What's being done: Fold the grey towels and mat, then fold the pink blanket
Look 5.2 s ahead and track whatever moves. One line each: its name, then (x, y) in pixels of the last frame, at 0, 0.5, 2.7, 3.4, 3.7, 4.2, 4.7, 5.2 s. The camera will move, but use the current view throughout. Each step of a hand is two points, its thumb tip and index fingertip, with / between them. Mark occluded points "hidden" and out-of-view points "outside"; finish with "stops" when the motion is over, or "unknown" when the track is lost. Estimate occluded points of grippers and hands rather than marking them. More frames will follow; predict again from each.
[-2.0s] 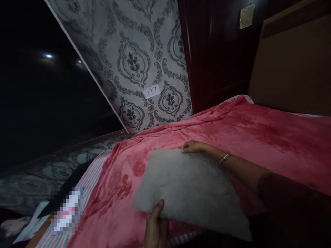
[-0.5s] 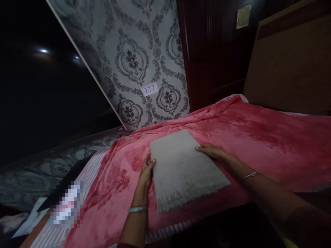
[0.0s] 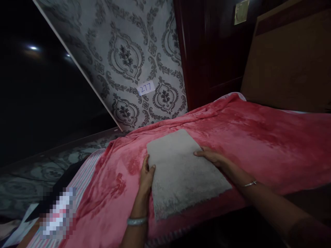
folded grey towel: (182, 171) (181, 172) (187, 137) (265, 146) hidden hidden hidden hidden
right hand: (194, 155)/(189, 151) (195, 152)/(189, 149) (195, 150)/(188, 134) (294, 151)/(276, 116) unknown

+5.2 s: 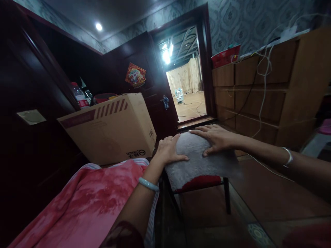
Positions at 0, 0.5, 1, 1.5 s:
folded grey towel: (199, 156) (198, 156) (201, 156) (180, 177)
left hand: (188, 159)/(180, 134) (186, 162)/(181, 136) (149, 229)/(148, 193) unknown
right hand: (201, 156)/(189, 132) (205, 155)/(190, 133) (205, 155)/(192, 134) (167, 189)/(152, 173)

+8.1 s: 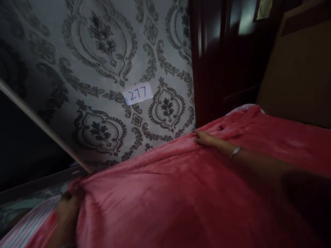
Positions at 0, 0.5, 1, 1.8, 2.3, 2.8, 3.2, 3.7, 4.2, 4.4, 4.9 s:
pink fleece blanket: (189, 189) (182, 186) (182, 194) (184, 201) (184, 201) (179, 221) (181, 216) (187, 245) outside outside outside
right hand: (196, 140)/(191, 135) (193, 123)/(190, 123) (179, 153)/(174, 147) (181, 151)/(178, 144) (181, 163)/(175, 154) (176, 170)/(171, 163) (175, 191)/(170, 176) (175, 191)/(170, 177) outside/(193, 245) outside unknown

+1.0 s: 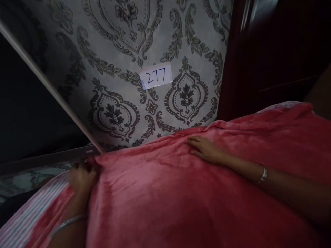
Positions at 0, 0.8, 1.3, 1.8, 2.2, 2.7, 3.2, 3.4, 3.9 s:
pink fleece blanket: (191, 189) (191, 197) (191, 197) (187, 216) (190, 212) (197, 245) outside outside outside
left hand: (99, 162)/(90, 161) (119, 163)/(117, 160) (136, 168)/(133, 160) (60, 224)/(65, 220) (77, 201)/(70, 203) outside outside unknown
right hand: (193, 147)/(187, 140) (196, 145)/(193, 138) (194, 158)/(187, 148) (188, 164)/(183, 156) (186, 185)/(181, 169) (186, 186)/(181, 170) outside/(202, 246) outside unknown

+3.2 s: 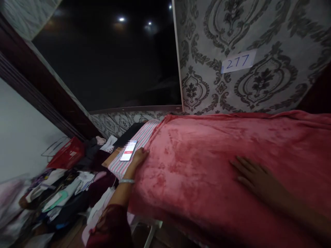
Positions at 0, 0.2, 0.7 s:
pink fleece blanket: (238, 165) (241, 172) (274, 173)
left hand: (147, 151)/(145, 153) (139, 162)/(138, 165) (162, 148)/(161, 142)
right hand: (236, 178)/(229, 163) (245, 210)/(232, 189) (272, 215)/(253, 184)

